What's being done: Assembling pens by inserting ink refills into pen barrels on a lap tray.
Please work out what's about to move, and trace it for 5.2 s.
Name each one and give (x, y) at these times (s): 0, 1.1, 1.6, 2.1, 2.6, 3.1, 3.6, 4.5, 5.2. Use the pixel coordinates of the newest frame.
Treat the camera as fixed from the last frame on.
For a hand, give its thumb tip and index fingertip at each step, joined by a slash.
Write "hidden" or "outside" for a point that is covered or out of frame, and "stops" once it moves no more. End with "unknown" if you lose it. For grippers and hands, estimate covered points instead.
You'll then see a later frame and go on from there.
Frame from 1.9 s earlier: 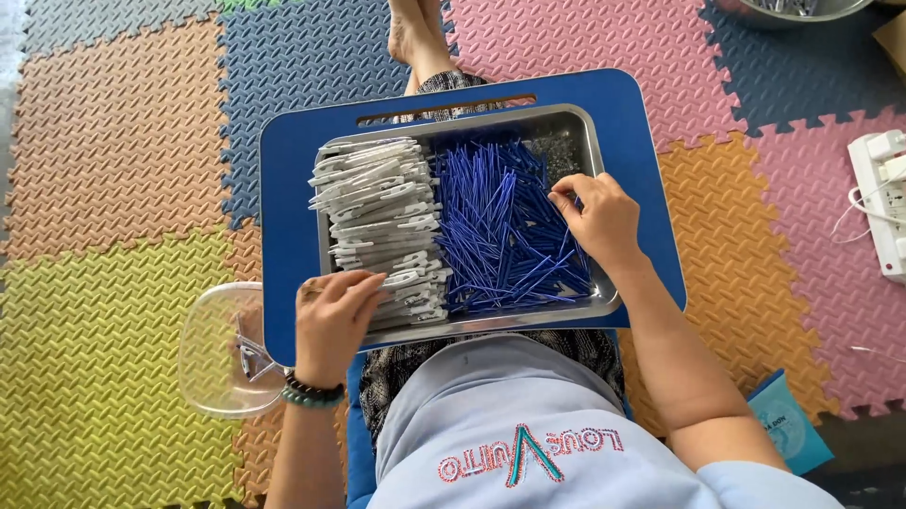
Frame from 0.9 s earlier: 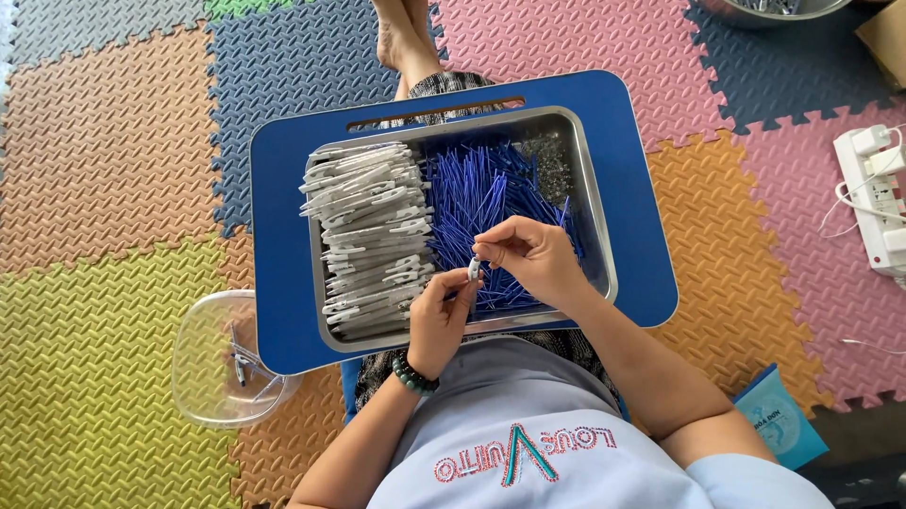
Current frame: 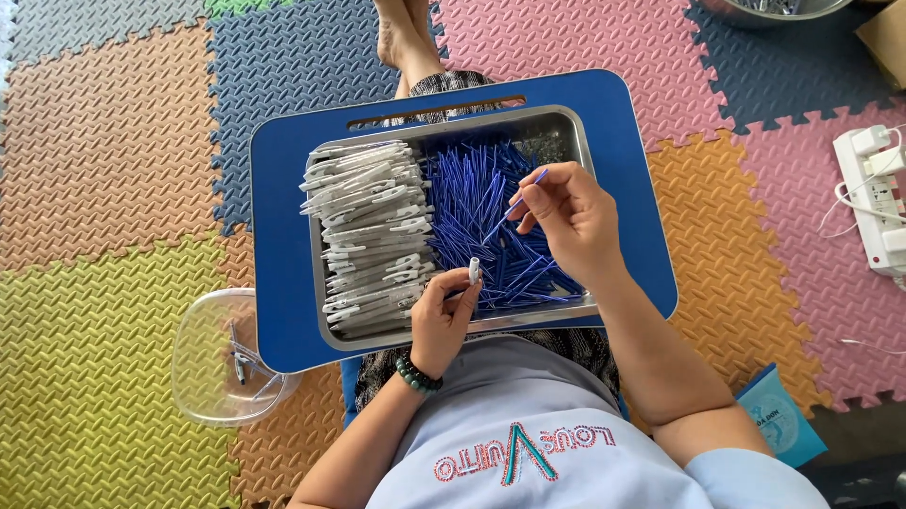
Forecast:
white pen barrel: (473, 274) (478, 278) (477, 276) (482, 280) (478, 273) (482, 273) (482, 269) (483, 258) (481, 267)
dark blue pen plunger: hidden hidden hidden (509, 226) (499, 221) (486, 231) (482, 237) (499, 210) hidden
left hand: (475, 286)/(469, 275) (478, 292)/(474, 278) (480, 292)/(474, 277) (487, 291)/(477, 247) (481, 281)/(466, 237) (483, 283)/(478, 247) (484, 281)/(479, 244) (473, 280)/(480, 258) (473, 284)/(482, 268)
right hand: (529, 186)/(528, 186) (506, 216)/(507, 204) (535, 221)/(519, 189) (516, 244)/(496, 219) (499, 238)/(490, 206) (486, 228)/(482, 209) (478, 235)/(470, 217) (504, 194)/(496, 190) (501, 201)/(491, 216)

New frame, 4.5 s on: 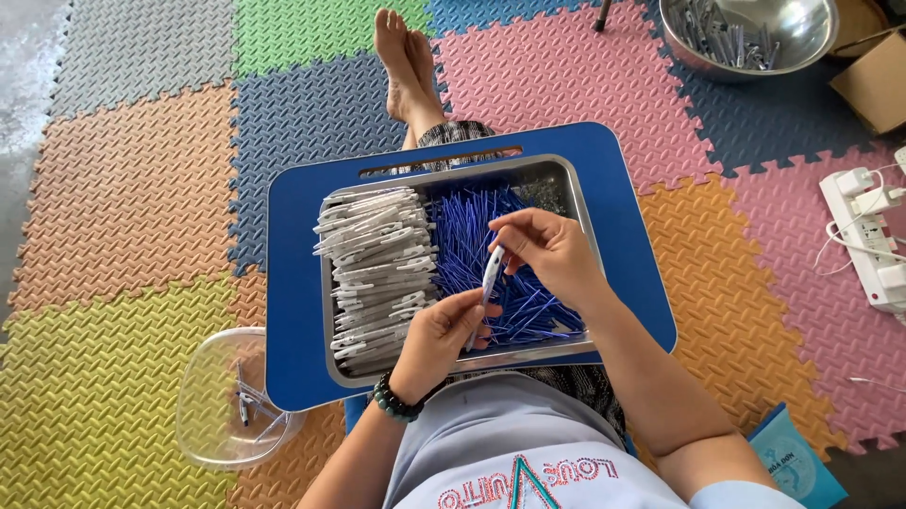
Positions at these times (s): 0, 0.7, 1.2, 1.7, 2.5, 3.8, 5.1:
white pen barrel: (486, 290) (483, 299) (240, 294) hidden hidden hidden hidden
white pen barrel: hidden hidden hidden hidden (397, 258) (406, 265) (504, 303)
left hand: (476, 311)/(483, 291) (476, 315)/(485, 300) (260, 319)/(247, 307) (227, 363)/(210, 349) (390, 271)/(394, 261) (371, 272)/(367, 268) (497, 328)/(502, 302)
right hand: (504, 230)/(497, 226) (502, 236)/(492, 251) (560, 205)/(556, 181) (553, 233)/(548, 225) (546, 240)/(550, 236) (547, 235)/(554, 233) (501, 274)/(510, 267)

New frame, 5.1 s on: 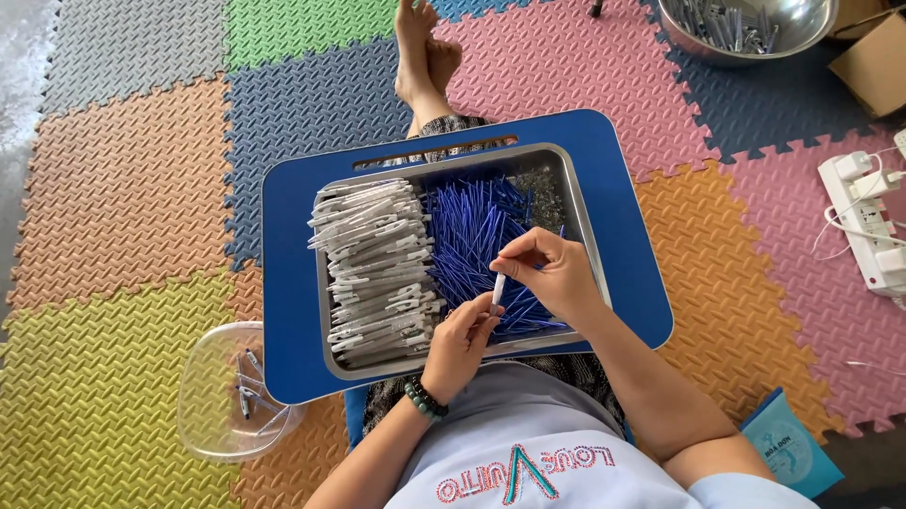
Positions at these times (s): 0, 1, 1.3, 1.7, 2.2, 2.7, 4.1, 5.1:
white pen barrel: (497, 294) (483, 291) (487, 291) (488, 296) (496, 303) (499, 302) (477, 295) (479, 293)
blue ink refill: hidden hidden hidden (539, 233) (522, 259) (521, 259) hidden hidden
left hand: (491, 319)/(495, 292) (486, 317)/(483, 288) (490, 318)/(486, 291) (489, 315)/(489, 297) (493, 324)/(496, 298) (495, 325)/(499, 299) (483, 318)/(475, 291) (487, 321)/(481, 292)
right hand: (493, 265)/(502, 257) (553, 228)/(554, 224) (550, 251)/(561, 235) (528, 233)/(528, 222) (531, 251)/(531, 234) (525, 251)/(531, 234) (527, 240)/(529, 238) (521, 253)/(506, 224)

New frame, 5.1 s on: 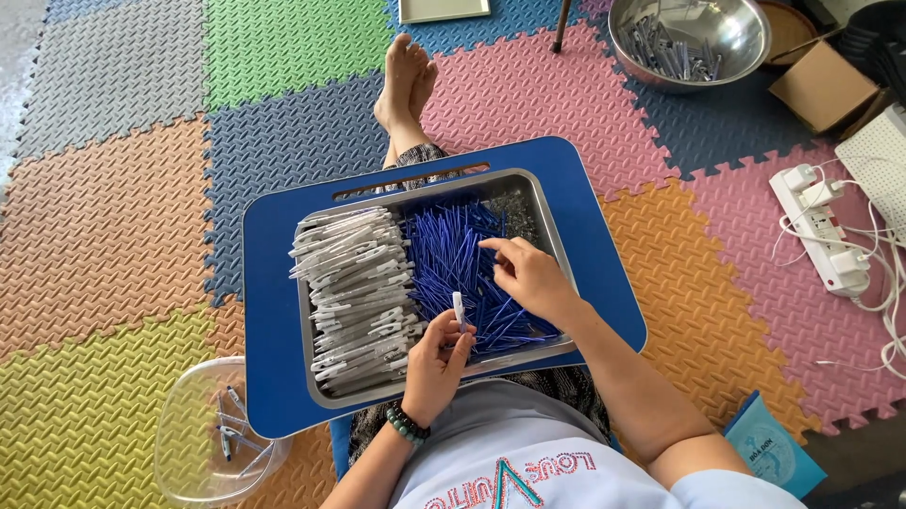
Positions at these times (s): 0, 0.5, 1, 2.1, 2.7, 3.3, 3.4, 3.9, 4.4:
white pen barrel: (460, 312) (467, 316) (474, 318) (475, 317) (472, 311) (466, 310) (466, 312) (464, 317) (418, 307)
dark blue pen plunger: (494, 256) (463, 279) (470, 283) (483, 272) (474, 268) hidden hidden hidden hidden
left hand: (468, 340)/(462, 312) (473, 342)/(469, 314) (474, 342)/(472, 316) (476, 346)/(475, 318) (470, 337)/(470, 310) (461, 334)/(465, 311) (459, 334)/(463, 312) (459, 337)/(465, 316) (414, 333)/(422, 315)
right hand: (499, 273)/(484, 246) (466, 299)/(458, 268) (465, 300)/(465, 272) (476, 287)/(481, 258) (471, 275)/(474, 257) (477, 252)/(475, 262) (477, 255)/(471, 263) (474, 258)/(477, 274) (485, 245)/(477, 234)

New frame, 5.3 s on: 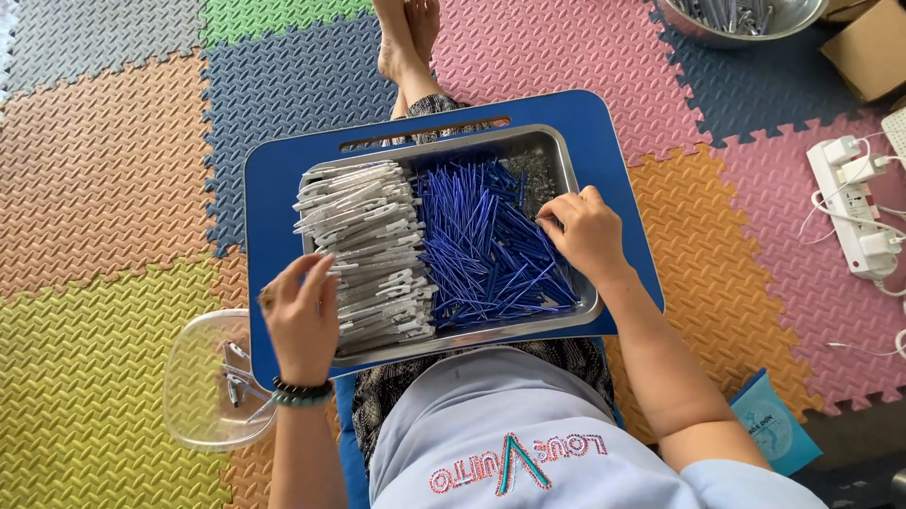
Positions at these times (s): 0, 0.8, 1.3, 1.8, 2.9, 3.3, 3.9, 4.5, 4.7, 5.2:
white pen barrel: hidden (375, 257) (485, 278) (490, 290) (489, 303) (481, 296) (479, 289) (479, 289) (474, 288) (458, 281)
blue ink refill: hidden hidden hidden hidden hidden hidden (505, 197) (478, 261) hidden hidden
left hand: (330, 275)/(335, 255) (347, 274)/(345, 268) (455, 308)/(459, 297) (487, 307)/(492, 284) (484, 311)/(490, 290) (481, 310)/(484, 289) (479, 304)/(479, 284) (477, 303)/(480, 281) (475, 302)/(477, 278) (461, 298)/(459, 269)
right hand: (542, 217)/(546, 217) (552, 211)/(552, 208) (522, 256)/(531, 235) (499, 267)/(499, 259) (494, 289)/(489, 286) (528, 200)/(529, 202) (506, 196)/(503, 189) (486, 256)/(471, 235) (500, 245)/(504, 242) (503, 275)/(517, 270)

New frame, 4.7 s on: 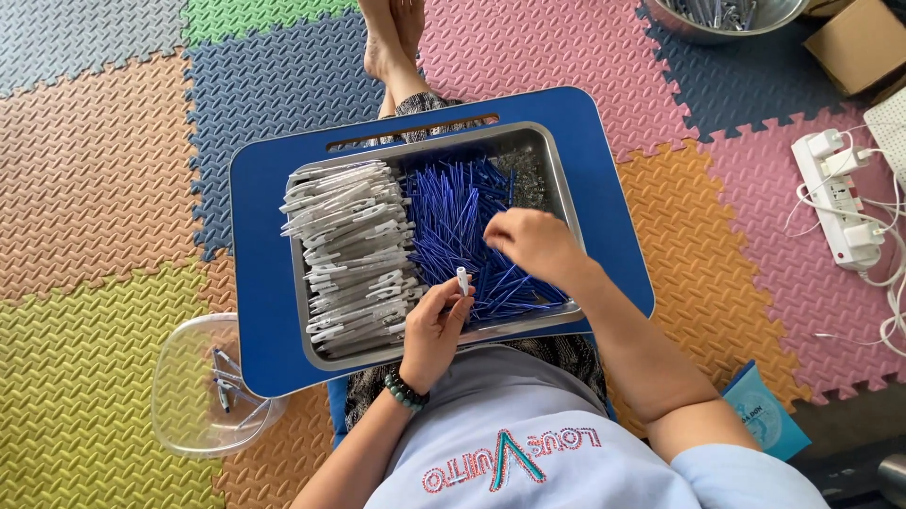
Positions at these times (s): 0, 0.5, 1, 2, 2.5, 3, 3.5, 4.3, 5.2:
white pen barrel: (463, 284) (447, 278) (450, 280) (466, 286) (469, 290) (471, 287) (474, 286) (477, 268) (464, 281)
dark blue pen plunger: hidden hidden hidden (471, 268) (468, 258) (473, 255) (474, 256) (486, 222) hidden
left hand: (464, 299)/(466, 274) (450, 295)/(448, 266) (453, 295)/(447, 269) (465, 300)/(460, 269) (467, 302)/(462, 269) (470, 302)/(467, 271) (472, 305)/(476, 283) (471, 288)/(475, 268) (458, 286)/(469, 270)
right hand: (489, 240)/(492, 238) (493, 271)/(506, 266) (494, 287)/(501, 276) (476, 273)/(477, 267) (469, 273)/(463, 239) (473, 267)/(471, 238) (474, 275)/(470, 244) (490, 203)/(480, 194) (480, 220)/(470, 227)

